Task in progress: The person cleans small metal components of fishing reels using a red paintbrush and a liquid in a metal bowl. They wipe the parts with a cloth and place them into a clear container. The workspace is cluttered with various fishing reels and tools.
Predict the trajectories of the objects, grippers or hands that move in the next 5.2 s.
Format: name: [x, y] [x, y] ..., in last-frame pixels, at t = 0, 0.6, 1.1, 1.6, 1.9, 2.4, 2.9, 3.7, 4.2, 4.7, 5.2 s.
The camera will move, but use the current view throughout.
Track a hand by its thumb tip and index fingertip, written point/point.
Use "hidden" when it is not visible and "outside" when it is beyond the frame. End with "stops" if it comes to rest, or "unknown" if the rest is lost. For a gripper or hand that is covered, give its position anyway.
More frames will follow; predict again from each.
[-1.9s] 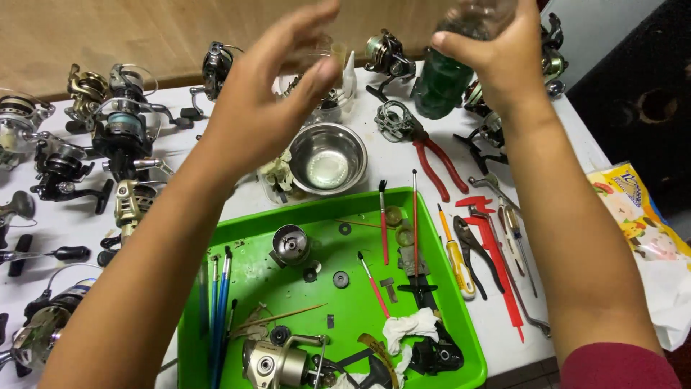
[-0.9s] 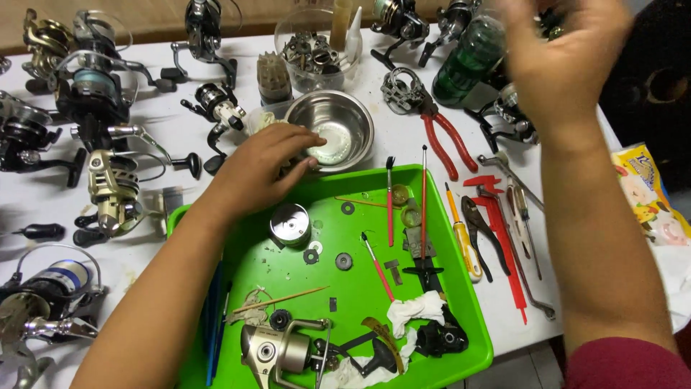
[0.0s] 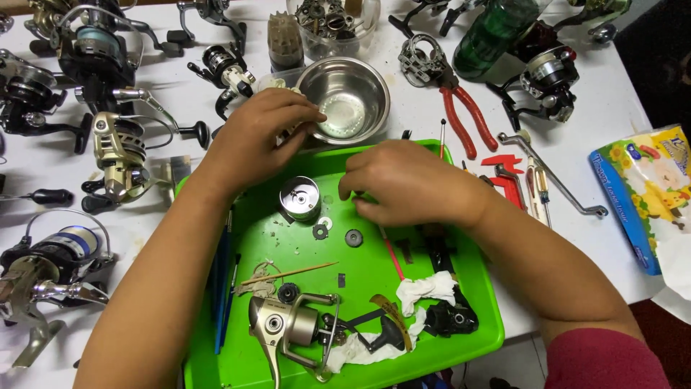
small dark metal gear: [354, 238] [355, 237] [341, 161] [359, 38] [329, 45] [323, 59] [314, 56] [303, 57] [315, 75] [318, 84] [323, 84]
long red paintbrush: [442, 153] [442, 153] [442, 153] [442, 153] [442, 153] [442, 179] [469, 91] [348, 34] [366, 39] outside [384, 34]
left hand: [311, 129]/[321, 119] [303, 119]/[313, 112] [311, 116]/[320, 104] [349, 39]/[374, 17] [323, 61]/[329, 27] [318, 65]/[325, 42] [306, 60]/[312, 38] [299, 63]/[304, 41] [312, 86]/[318, 58] [318, 100]/[321, 72] [323, 103]/[326, 75]
right hand: [360, 206]/[352, 199] [363, 244]/[349, 226] [346, 172]/[332, 159] [349, 64]/[359, 11] [411, 119]/[409, 105] [455, 182]/[445, 178] [432, 114]/[429, 108] [347, 82]/[338, 80] [361, 80]/[354, 75] [363, 57]/[370, 49] [343, 80]/[347, 79]

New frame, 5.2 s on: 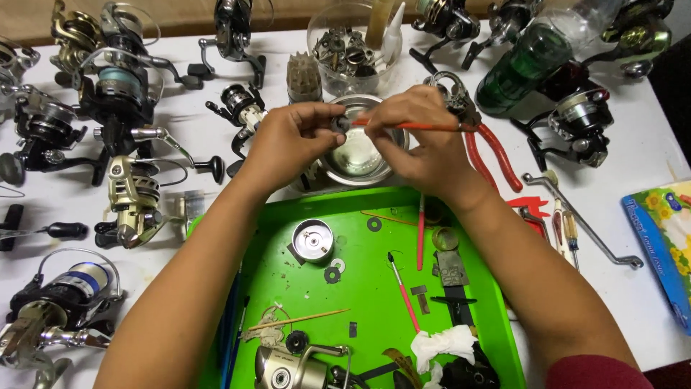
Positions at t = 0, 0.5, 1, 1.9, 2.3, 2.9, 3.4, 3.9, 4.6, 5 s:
long red paintbrush: [416, 126] [418, 121] [421, 120] [420, 131] [414, 133] [422, 131] [422, 119] [424, 117] [423, 127] [438, 109]
left hand: [340, 143]/[344, 114] [342, 144]/[346, 113] [344, 144]/[348, 115] [340, 143]/[343, 111] [340, 140]/[343, 109] [337, 140]/[342, 109] [333, 124]/[339, 107] [338, 142]/[336, 120] [336, 148]/[342, 120] [332, 143]/[338, 114]
right hand: [363, 129]/[367, 130] [368, 127]/[376, 129] [376, 126]/[382, 125] [368, 131]/[376, 137] [372, 128]/[376, 135] [372, 132]/[378, 135] [379, 126]/[383, 125] [373, 130]/[382, 127] [371, 130]/[381, 132] [397, 114]/[403, 118]

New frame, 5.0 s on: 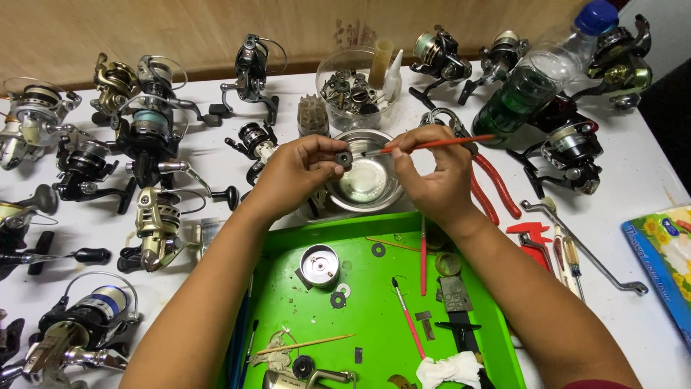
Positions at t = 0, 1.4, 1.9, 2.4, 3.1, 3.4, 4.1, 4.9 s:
long red paintbrush: [430, 145] [412, 156] [414, 149] [422, 149] [422, 153] [425, 155] [421, 166] [425, 149]
right hand: [396, 148]/[401, 151] [370, 164]/[370, 160] [376, 154]/[378, 150] [377, 153]/[380, 149] [381, 155]/[384, 154] [383, 155]/[385, 153] [379, 160]/[379, 163] [394, 149]/[391, 146]

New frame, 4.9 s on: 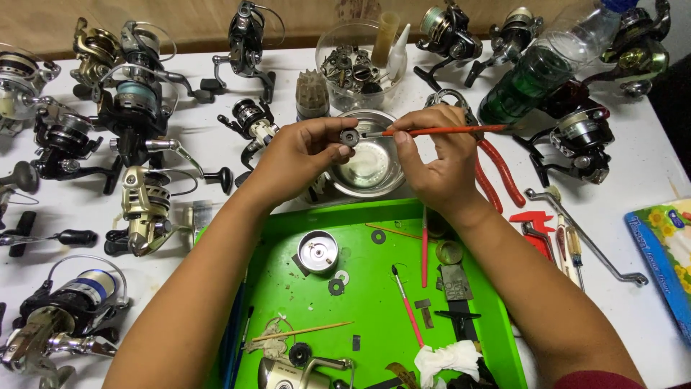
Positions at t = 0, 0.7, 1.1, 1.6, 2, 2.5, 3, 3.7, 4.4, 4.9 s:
long red paintbrush: [434, 131] [446, 144] [441, 136] [433, 148] [432, 146] [423, 150] [424, 146] [421, 150] [442, 139] [423, 152]
right hand: [401, 130]/[398, 127] [398, 136]/[394, 136] [399, 133]/[394, 133] [384, 142]/[382, 143] [386, 144]/[384, 144] [381, 141]/[375, 139] [386, 141]/[382, 141] [381, 143]/[377, 144] [395, 136]/[392, 137] [378, 148]/[375, 149]

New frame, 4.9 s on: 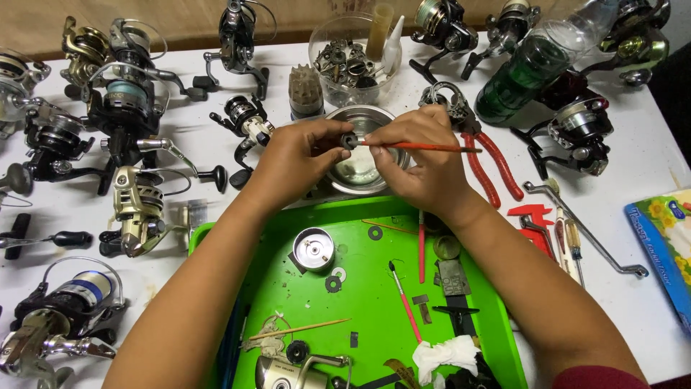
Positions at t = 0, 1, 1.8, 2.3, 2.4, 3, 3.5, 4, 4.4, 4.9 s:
long red paintbrush: [417, 146] [441, 122] [436, 137] [435, 127] [436, 131] [436, 131] [434, 140] [415, 142] [403, 121] [413, 127]
right hand: [371, 142]/[368, 144] [398, 126]/[392, 126] [385, 134]/[380, 134] [389, 127]/[387, 129] [387, 130]/[385, 130] [389, 128]/[386, 129] [389, 133]/[386, 132] [376, 141]/[373, 139] [377, 140]/[377, 137] [378, 135]/[376, 134]

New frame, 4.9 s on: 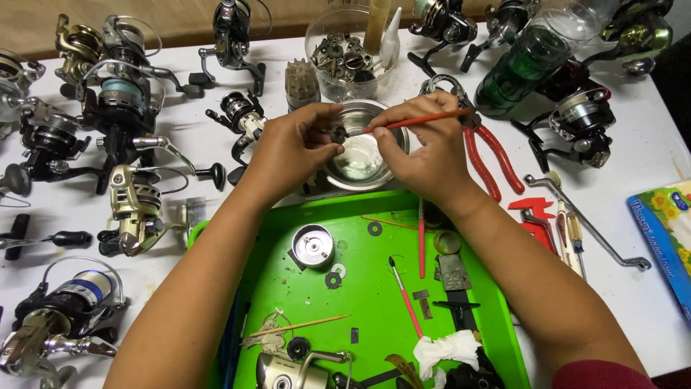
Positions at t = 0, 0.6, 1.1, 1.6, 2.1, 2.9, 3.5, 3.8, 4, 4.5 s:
long red paintbrush: [410, 121] [413, 133] [401, 122] [416, 122] [420, 130] [418, 136] [422, 135] [426, 128] [431, 126] [434, 121]
left hand: [336, 149]/[340, 110] [339, 147]/[343, 109] [336, 142]/[345, 117] [332, 147]/[333, 115] [336, 150]/[337, 125] [337, 149]/[338, 125] [336, 144]/[337, 117] [338, 145]/[339, 120] stops

